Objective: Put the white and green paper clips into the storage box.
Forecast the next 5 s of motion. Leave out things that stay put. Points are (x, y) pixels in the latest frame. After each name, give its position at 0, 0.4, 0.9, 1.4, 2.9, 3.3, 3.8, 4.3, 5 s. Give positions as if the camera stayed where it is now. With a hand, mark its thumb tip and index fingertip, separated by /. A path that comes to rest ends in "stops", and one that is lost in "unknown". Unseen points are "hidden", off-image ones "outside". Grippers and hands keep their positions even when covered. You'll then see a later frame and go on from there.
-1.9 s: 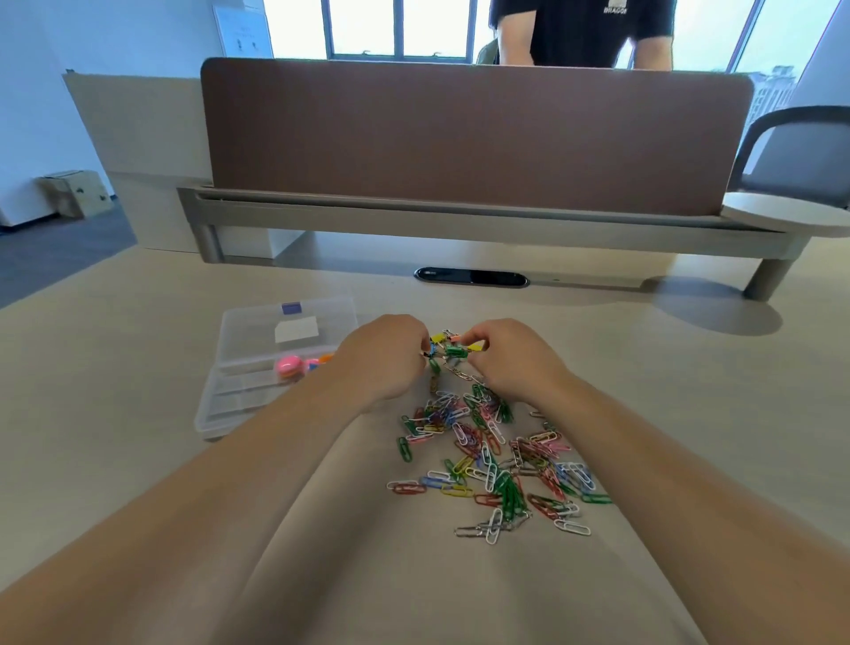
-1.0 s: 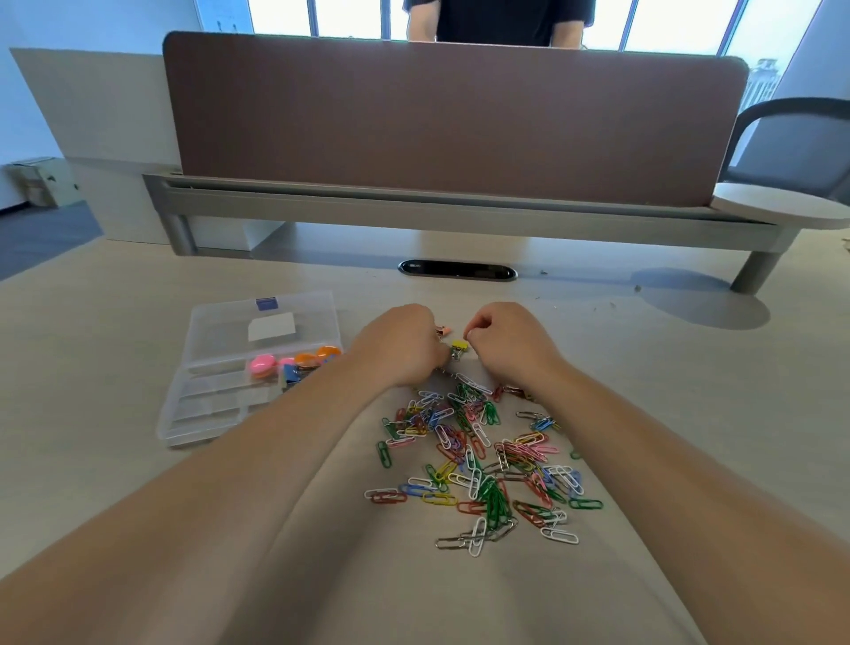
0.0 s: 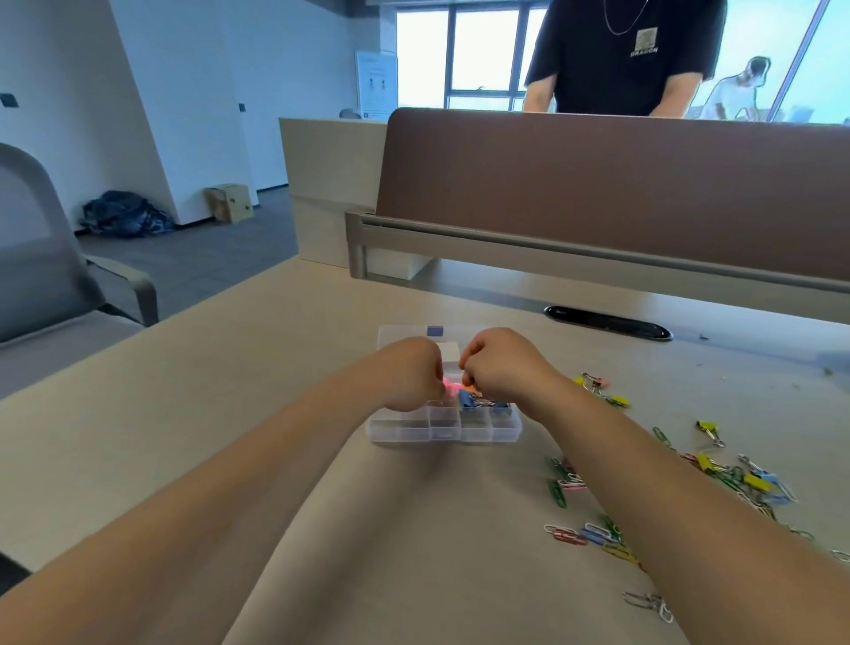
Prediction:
left hand: (444, 383)/(431, 391) (440, 381)/(433, 388) (447, 382)/(443, 386) (437, 376)/(428, 384) (440, 384)/(458, 385) (432, 381)/(449, 386) (417, 379)/(435, 385) (419, 373)/(431, 377) (413, 371)/(426, 381)
right hand: (476, 367)/(465, 372) (476, 368)/(465, 372) (472, 374)/(461, 374) (457, 369)/(443, 373) (479, 376)/(464, 379) (472, 379)/(458, 380) (460, 386)/(446, 383) (448, 392)/(432, 377) (451, 385)/(442, 376)

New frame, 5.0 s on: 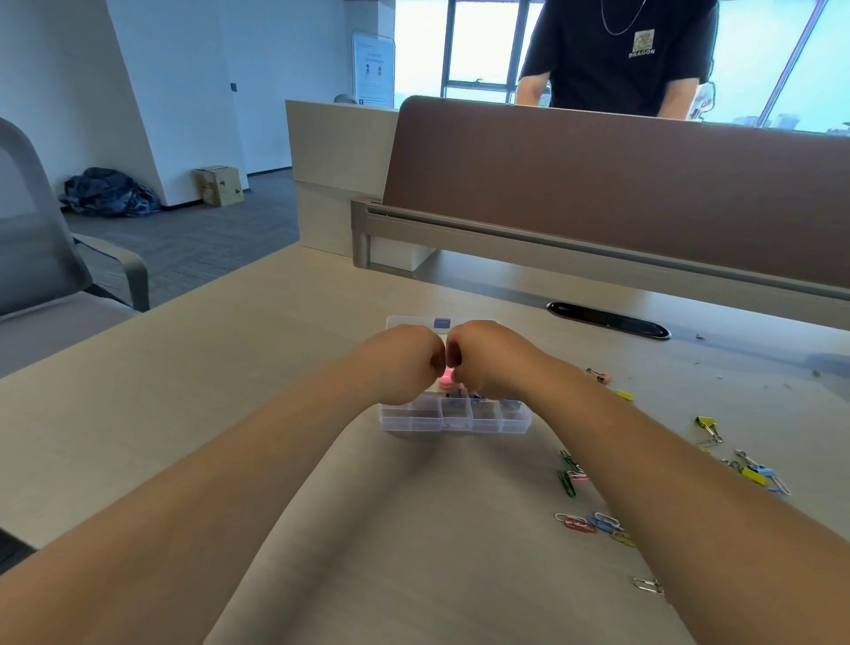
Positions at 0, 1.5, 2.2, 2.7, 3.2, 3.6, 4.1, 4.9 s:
left hand: (425, 360)/(435, 370) (413, 382)/(413, 400) (419, 386)/(414, 400) (417, 385)/(418, 397) (425, 365)/(437, 362) (418, 362)/(437, 370) (419, 369)/(432, 372) (436, 371)/(443, 382)
right hand: (461, 375)/(451, 365) (454, 390)/(445, 375) (456, 380)/(447, 372) (450, 389)/(441, 381) (455, 384)/(451, 378) (460, 379)/(444, 378) (466, 386)/(429, 387) (479, 373)/(450, 377)

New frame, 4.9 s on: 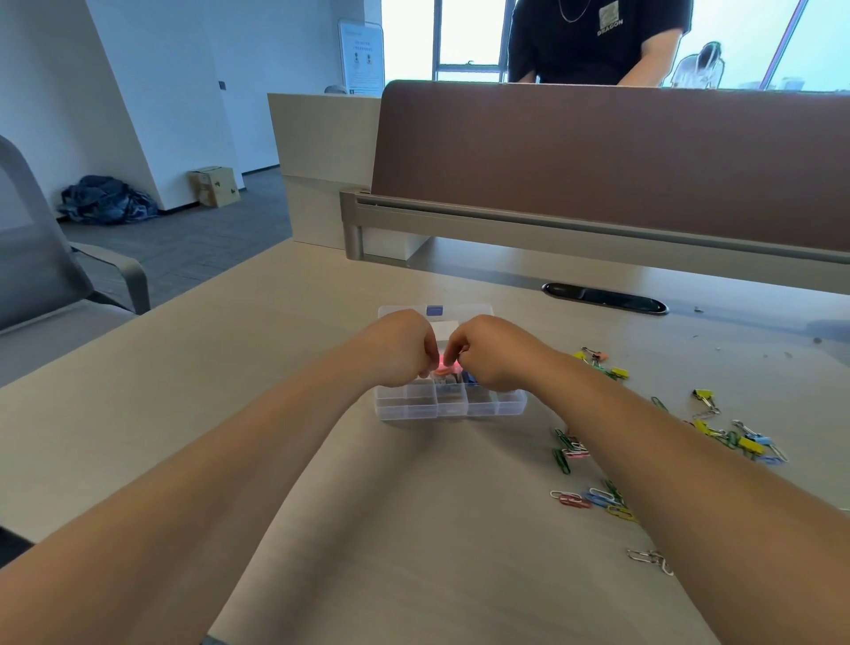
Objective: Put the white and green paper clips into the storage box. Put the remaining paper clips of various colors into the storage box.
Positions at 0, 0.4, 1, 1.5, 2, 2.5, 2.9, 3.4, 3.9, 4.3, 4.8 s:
small yellow binder clip: (750, 447) (750, 447) (750, 447) (750, 447) (750, 447) (750, 447) (750, 447) (750, 447) (750, 447) (745, 434) (738, 417)
left hand: (427, 357)/(435, 368) (426, 357)/(436, 368) (421, 365)/(429, 368) (419, 352)/(432, 357) (549, 387)/(552, 396) (703, 521)/(686, 480) (690, 508)/(693, 479) (697, 424)/(701, 427) (749, 437)/(739, 418) (778, 454)/(763, 442) (725, 431)/(758, 437)
right hand: (470, 357)/(443, 363) (469, 359)/(443, 359) (466, 360)/(441, 363) (455, 368)/(437, 371) (594, 391)/(572, 401) (786, 511)/(759, 504) (727, 517)/(726, 505) (710, 429)/(692, 399) (761, 398)/(768, 411) (797, 409)/(785, 416) (772, 444)/(764, 438)

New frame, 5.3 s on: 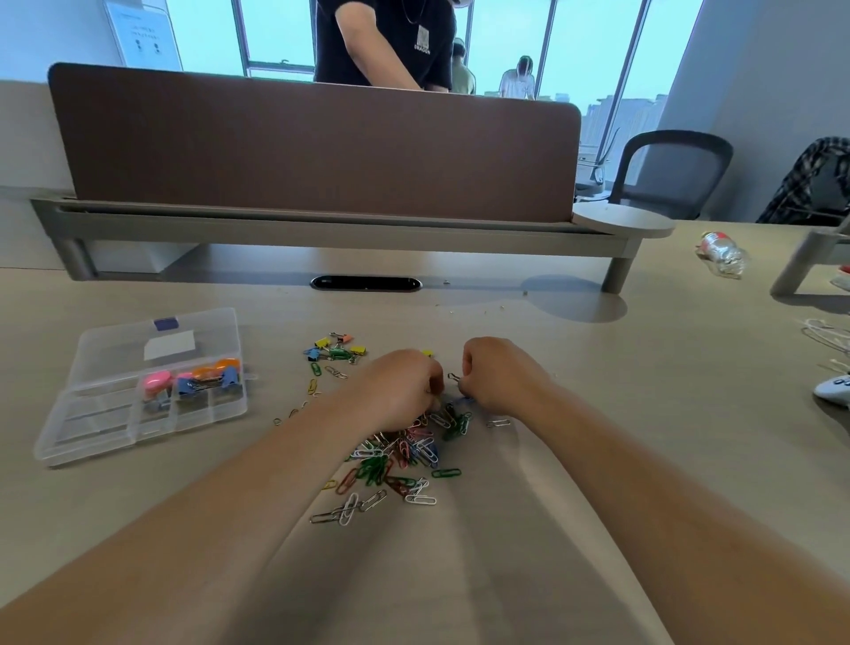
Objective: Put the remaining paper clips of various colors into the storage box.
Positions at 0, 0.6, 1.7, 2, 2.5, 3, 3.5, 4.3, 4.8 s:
small blue binder clip: (456, 379) (452, 358) (232, 374) (233, 378) (232, 382) (226, 381) (216, 380) hidden hidden
left hand: (436, 397)/(439, 386) (423, 355)/(442, 357) (202, 376)/(209, 380) (209, 376)/(219, 380) (207, 386)/(218, 396) (205, 382)/(213, 391) (210, 380)/(209, 372) (204, 382)/(218, 380) (199, 382)/(213, 381)
right hand: (466, 380)/(470, 376) (460, 362)/(459, 360) (223, 356)/(226, 369) (233, 373)/(234, 378) (235, 369)/(236, 379) (237, 370)/(235, 377) (233, 369)/(230, 379) (262, 352)/(250, 369) (249, 357)/(238, 358)

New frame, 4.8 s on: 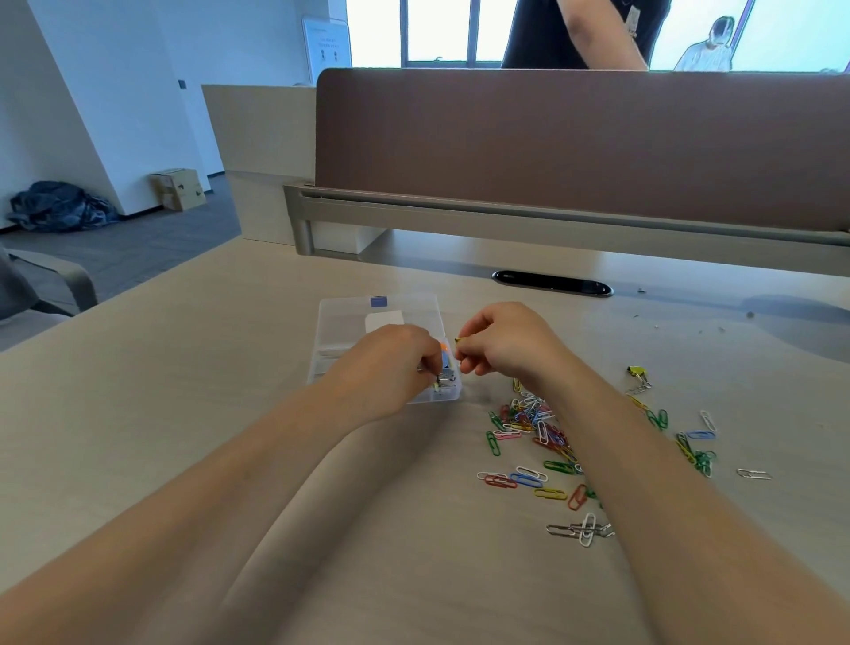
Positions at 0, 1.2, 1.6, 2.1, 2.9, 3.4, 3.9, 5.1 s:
left hand: (432, 363)/(440, 364) (430, 344)/(435, 349) (429, 353)/(433, 363) (434, 361)/(433, 368) (499, 320)/(503, 327) (513, 348)/(519, 337) (516, 341)/(512, 336) (518, 330)/(516, 330)
right hand: (472, 346)/(463, 345) (449, 358)/(448, 355) (449, 367)/(448, 363) (450, 366)/(450, 362) (540, 319)/(534, 329) (556, 354)/(551, 349) (569, 349)/(561, 343) (549, 341)/(550, 339)

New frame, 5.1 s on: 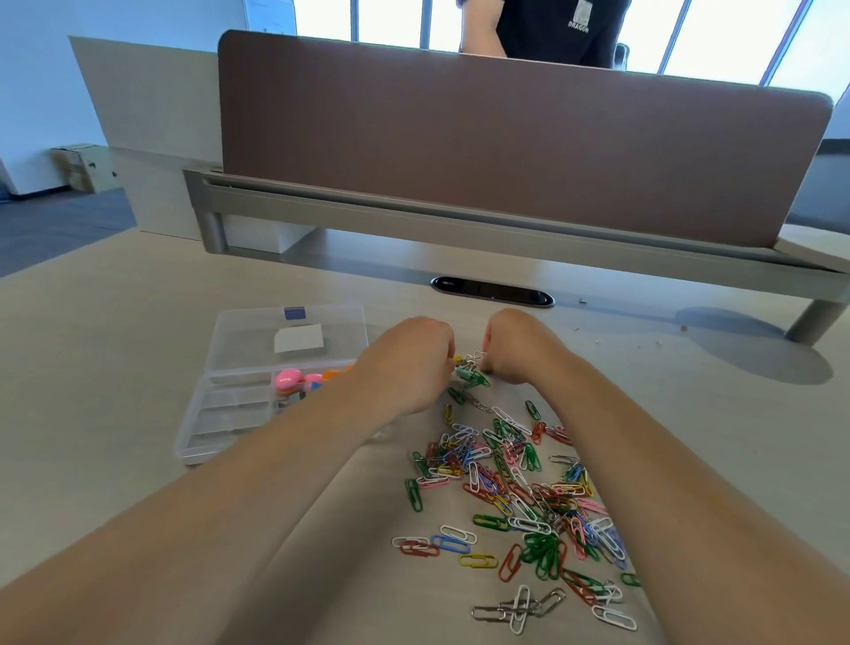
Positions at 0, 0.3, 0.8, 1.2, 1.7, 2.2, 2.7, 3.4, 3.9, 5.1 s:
small pink binder clip: (475, 355) (473, 354) (364, 364) (346, 387) (346, 392) (339, 389) (329, 389) hidden hidden hidden
left hand: (451, 352)/(449, 351) (444, 358)/(439, 351) (305, 391)/(314, 396) (313, 405)/(319, 404) (325, 410)/(329, 410) (313, 392)/(319, 395) (313, 393)/(319, 387) (309, 414)/(318, 406) (312, 401)/(318, 405) (301, 393)/(309, 405)
right hand: (487, 359)/(489, 357) (484, 353)/(479, 355) (367, 375)/(346, 351) (347, 371)/(347, 366) (343, 376)/(349, 382) (347, 374)/(348, 387) (341, 377)/(345, 397) (339, 376)/(337, 383) (338, 379)/(337, 381) (334, 396)/(330, 400)

